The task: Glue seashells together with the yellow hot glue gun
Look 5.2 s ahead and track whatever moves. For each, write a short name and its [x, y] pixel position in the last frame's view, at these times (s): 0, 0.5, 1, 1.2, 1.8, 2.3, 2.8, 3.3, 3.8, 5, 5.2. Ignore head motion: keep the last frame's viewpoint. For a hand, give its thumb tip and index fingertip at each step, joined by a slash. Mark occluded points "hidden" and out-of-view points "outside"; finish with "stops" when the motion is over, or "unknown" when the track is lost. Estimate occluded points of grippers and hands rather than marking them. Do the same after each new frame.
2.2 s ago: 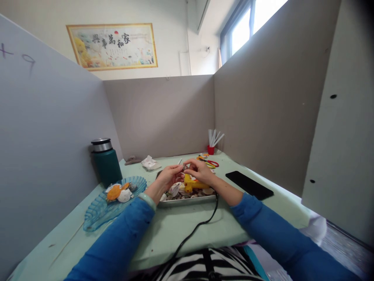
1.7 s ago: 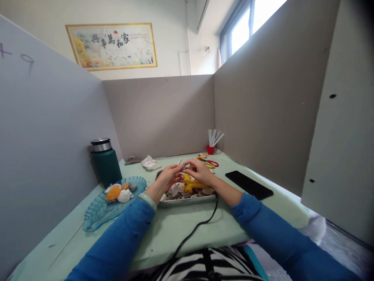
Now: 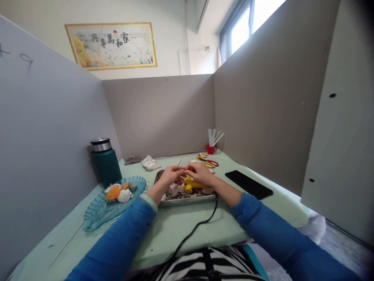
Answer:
right hand: [185, 172]/[187, 173] [185, 170]/[188, 173] [184, 173]/[184, 168] [185, 173]/[182, 168] [184, 172]/[183, 165] [184, 172]/[182, 167] stops

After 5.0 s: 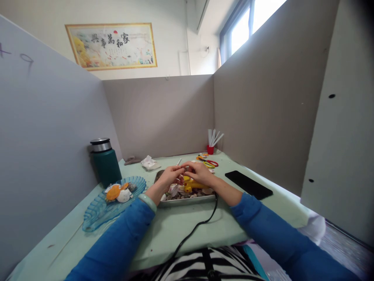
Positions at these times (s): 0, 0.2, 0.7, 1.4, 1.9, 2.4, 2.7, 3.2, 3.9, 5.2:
yellow hot glue gun: [192, 184] [192, 184] [192, 184] [191, 184] [192, 171] [198, 152] [199, 157] [196, 159] stops
small seashell cluster: [185, 170] [185, 170] [183, 169] [176, 167] stops
left hand: [187, 171]/[188, 172] [187, 170]/[187, 173] [186, 169]/[187, 171] [178, 167]/[178, 166] stops
right hand: [184, 173]/[182, 168] [184, 174]/[182, 169] [184, 173]/[182, 167] [192, 185]/[196, 179] [193, 173]/[196, 175] [200, 156]/[198, 158] [194, 163]/[197, 166] [191, 168]/[200, 173] stops

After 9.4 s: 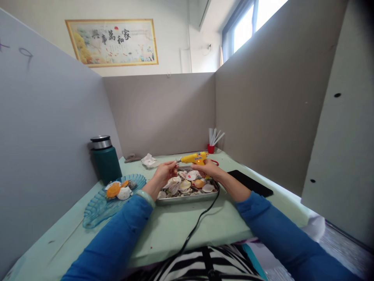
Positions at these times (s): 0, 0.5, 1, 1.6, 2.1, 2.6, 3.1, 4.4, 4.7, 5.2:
yellow hot glue gun: [196, 158] [196, 159] [193, 163] [192, 182] stops
small seashell cluster: [176, 162] [176, 162] [173, 162] [179, 162] [187, 166] [188, 169] stops
left hand: [177, 163]/[178, 164] [177, 162]/[177, 163] [174, 161]/[174, 162] [181, 162]/[181, 162] [187, 167]/[189, 168] [189, 171]/[190, 171] stops
right hand: [191, 166]/[199, 171] [191, 167]/[199, 171] [190, 169]/[196, 171] [190, 169]/[191, 170] [189, 170]/[186, 163] [188, 174]/[188, 168] [189, 174]/[187, 168] [188, 174]/[191, 170] [189, 174]/[191, 170] [189, 173]/[188, 167]

